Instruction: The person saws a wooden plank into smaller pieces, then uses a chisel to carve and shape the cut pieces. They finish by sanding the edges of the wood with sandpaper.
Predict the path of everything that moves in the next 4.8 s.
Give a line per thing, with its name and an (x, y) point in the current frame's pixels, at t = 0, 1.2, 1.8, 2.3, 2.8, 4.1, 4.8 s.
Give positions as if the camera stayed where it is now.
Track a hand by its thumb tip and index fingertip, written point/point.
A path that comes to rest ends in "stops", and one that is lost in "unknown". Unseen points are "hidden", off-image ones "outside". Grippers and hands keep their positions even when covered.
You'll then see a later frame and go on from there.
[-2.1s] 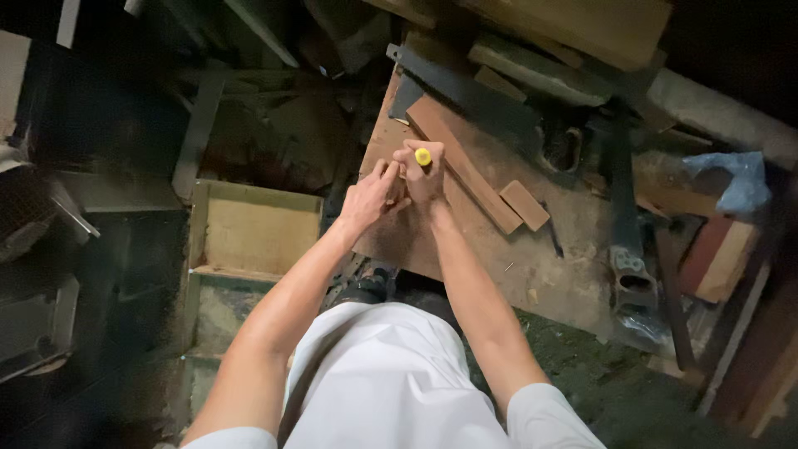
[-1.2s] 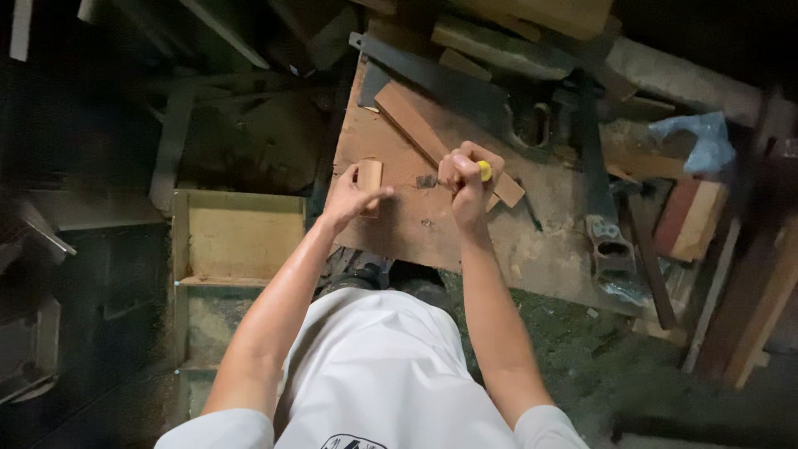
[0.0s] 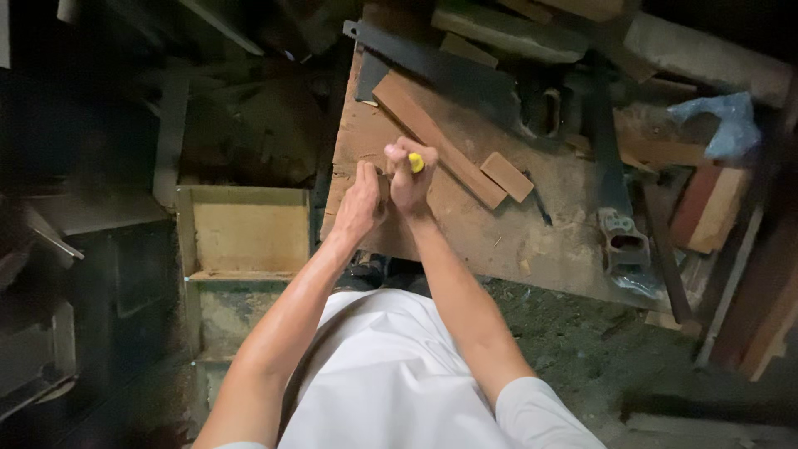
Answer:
yellow-handled chisel: (413, 165) (399, 160) (429, 181) (409, 176) (406, 168) (414, 170) (417, 175)
left hand: (384, 201)/(374, 174) (370, 193)/(372, 170) (371, 193)/(373, 175) (380, 199)/(376, 173) (375, 188)/(379, 171) (385, 205)/(378, 168) (383, 203)/(376, 172)
right hand: (393, 140)/(401, 166) (381, 137)/(390, 157) (415, 164)/(421, 188) (396, 161)/(403, 183) (388, 152)/(401, 174) (390, 152)/(404, 172) (403, 159)/(410, 184)

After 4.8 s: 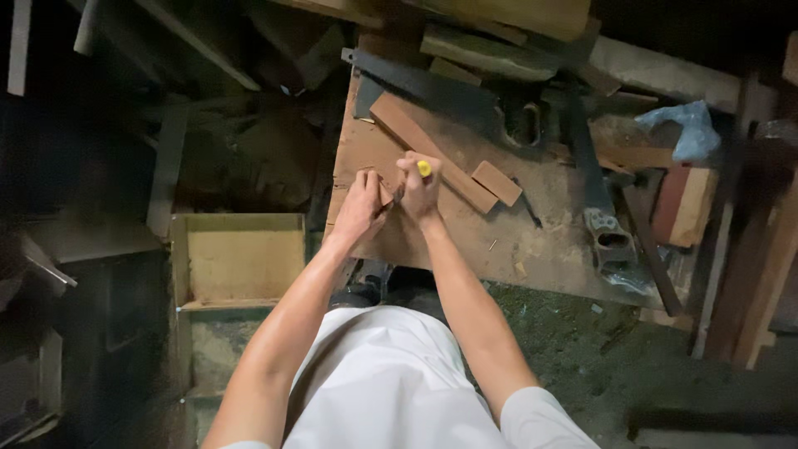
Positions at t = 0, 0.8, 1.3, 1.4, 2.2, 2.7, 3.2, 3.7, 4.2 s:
yellow-handled chisel: (418, 173) (444, 179) (446, 193) (441, 203) (442, 197) (434, 194) (431, 191) (431, 202) (449, 200)
small reddish wood block: (382, 196) (389, 187) (394, 193) (393, 196) (392, 205) (392, 207) (393, 206) (392, 209) (395, 196)
left hand: (385, 206)/(378, 176) (388, 200)/(381, 169) (390, 151)/(371, 129) (390, 153)/(371, 130) (381, 164)/(370, 142) (382, 165)/(369, 142) (382, 162)/(371, 138) stops
right hand: (404, 158)/(410, 183) (437, 150)/(439, 179) (439, 148)/(445, 179) (435, 151)/(444, 179) (438, 151)/(444, 175) (427, 149)/(437, 172) (423, 143)/(433, 165) (418, 142)/(427, 165) (483, 183)/(479, 184)

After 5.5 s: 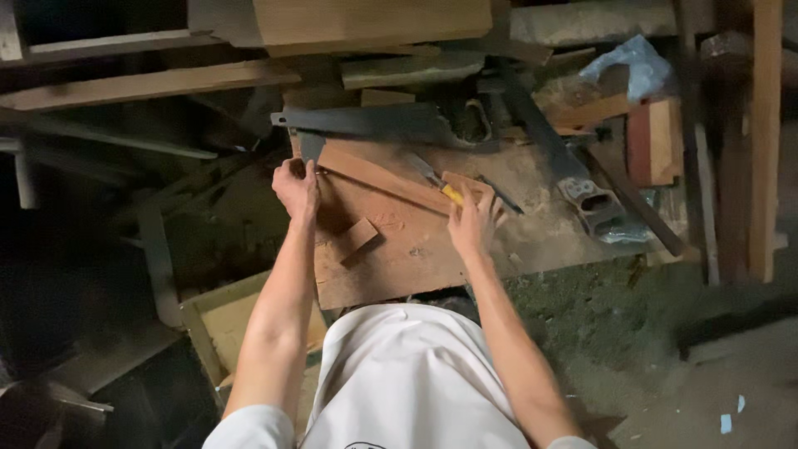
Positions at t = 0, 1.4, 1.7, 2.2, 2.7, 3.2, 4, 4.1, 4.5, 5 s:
small reddish wood block: (353, 238) (352, 222) (354, 214) (358, 192) (333, 170) (330, 178) (327, 182) (329, 189) (323, 177) (336, 174)
gray sandpaper block: (309, 148) (378, 198) (386, 194) (370, 163) (367, 142) (343, 166) (299, 149) (295, 161) (299, 162) (334, 169)
left hand: (309, 164)/(299, 162) (360, 237)/(342, 215) (363, 226)/(346, 201) (369, 204)/(351, 186) (345, 183)/(321, 163) (296, 167)/(329, 158) (294, 175)/(327, 168) (293, 173)/(326, 163) (318, 184)/(322, 167) (349, 186)/(325, 164)
right hand: (451, 203)/(460, 189) (384, 197)/(384, 187) (387, 204)/(386, 186) (382, 189)/(377, 157) (387, 169)/(379, 142) (363, 202)/(356, 161) (333, 177)/(318, 144) (330, 193)/(314, 161) (331, 182)/(319, 154) (352, 189)/(345, 162)

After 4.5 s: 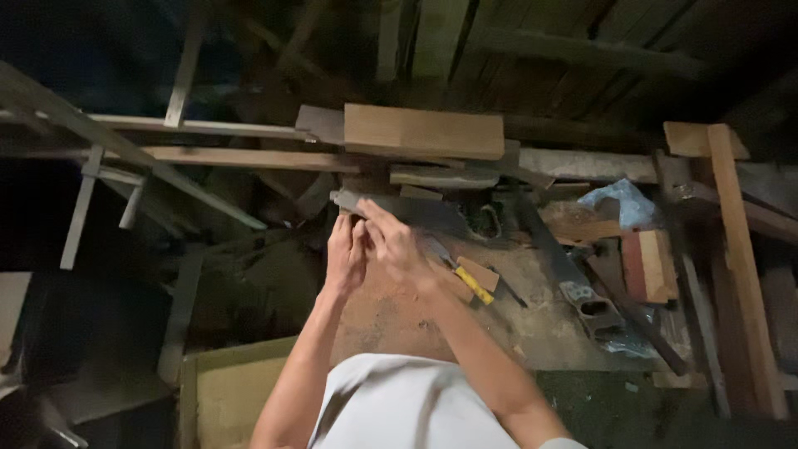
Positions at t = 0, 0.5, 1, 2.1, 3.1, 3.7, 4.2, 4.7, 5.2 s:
small reddish wood block: (358, 229) (368, 232) (373, 204) (380, 212) (377, 200) (386, 205) (392, 199) (393, 207) (395, 209)
gray sandpaper block: (350, 202) (373, 215) (388, 219) (393, 197) (386, 187) (396, 188) (409, 215) (410, 207) (412, 205)
left hand: (359, 224)/(362, 216) (379, 236)/(364, 216) (382, 213)/(365, 195) (394, 219)/(379, 194) (391, 204)/(374, 181) (395, 206)/(384, 197) (398, 206)/(382, 183) (401, 214)/(387, 199) (406, 217)/(391, 204)
right hand: (370, 223)/(364, 202) (384, 234)/(381, 215) (394, 224)/(394, 211) (402, 214)/(402, 194) (398, 201)/(395, 183) (404, 201)/(394, 188) (420, 213)/(405, 204) (423, 209)/(406, 204) (424, 209)/(406, 203)

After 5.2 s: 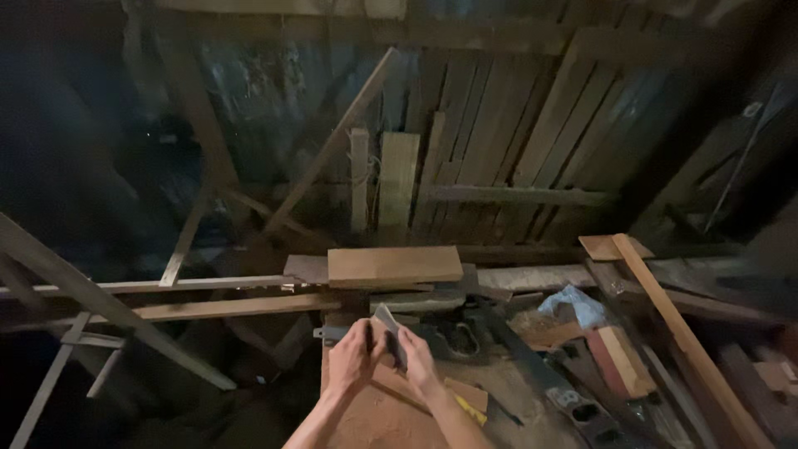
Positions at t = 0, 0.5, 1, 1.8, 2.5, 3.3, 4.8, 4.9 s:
small reddish wood block: (375, 334) (385, 351) (389, 349) (384, 359) (371, 358) (379, 360) stops
gray sandpaper block: (390, 328) (390, 328) (391, 327) (383, 330) (379, 340) (383, 337) stops
left hand: (387, 340)/(371, 330) (392, 351)/(377, 346) (394, 353)/(382, 338) (397, 367)/(382, 344) (390, 359)/(368, 356) (397, 368)/(374, 354) stops
right hand: (402, 329)/(384, 327) (401, 334)/(385, 328) (406, 333)/(388, 329) (394, 346)/(390, 335) (390, 358)/(387, 339) (394, 353)/(390, 337) (401, 345)/(388, 344) (399, 346)/(387, 344)

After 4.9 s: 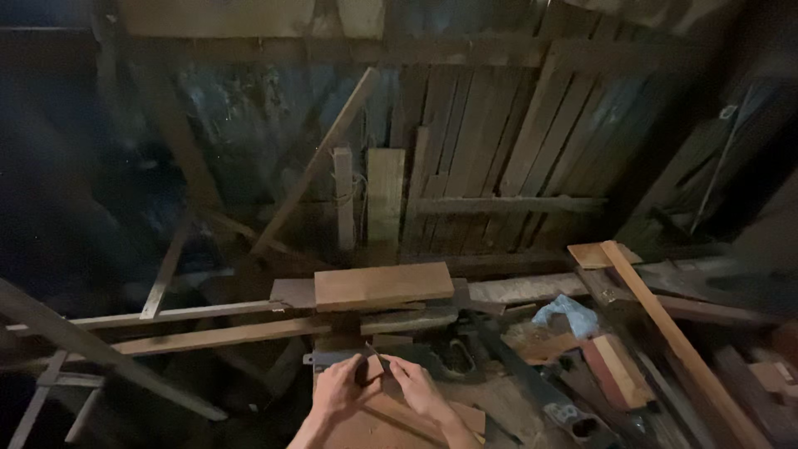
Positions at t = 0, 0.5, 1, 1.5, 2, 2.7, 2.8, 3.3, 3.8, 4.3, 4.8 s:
small reddish wood block: (372, 370) (376, 368) (378, 368) (379, 367) (386, 373) (388, 359) (387, 363) (374, 368) (385, 378) (370, 362) (360, 334)
gray sandpaper block: (377, 354) (376, 347) (377, 345) (377, 345) (379, 351) (402, 339) (402, 340) (389, 362) (396, 343) (383, 357) (379, 330)
left hand: (382, 383)/(364, 369) (388, 383)/(370, 369) (388, 380)/(373, 360) (388, 381)/(375, 352) (393, 386)/(375, 372) (390, 360)/(380, 349) (387, 358)/(383, 353) (377, 361)/(374, 370) (389, 369)/(384, 375) (373, 354)/(373, 361) (361, 326)/(365, 327)
right hand: (390, 361)/(378, 359) (393, 357)/(384, 354) (393, 353)/(382, 349) (394, 354)/(384, 351) (396, 352)/(380, 353) (403, 356)/(406, 342) (404, 356)/(405, 342) (392, 370)/(394, 354) (400, 364)/(399, 348) (387, 371)/(392, 351) (382, 365)/(383, 337)

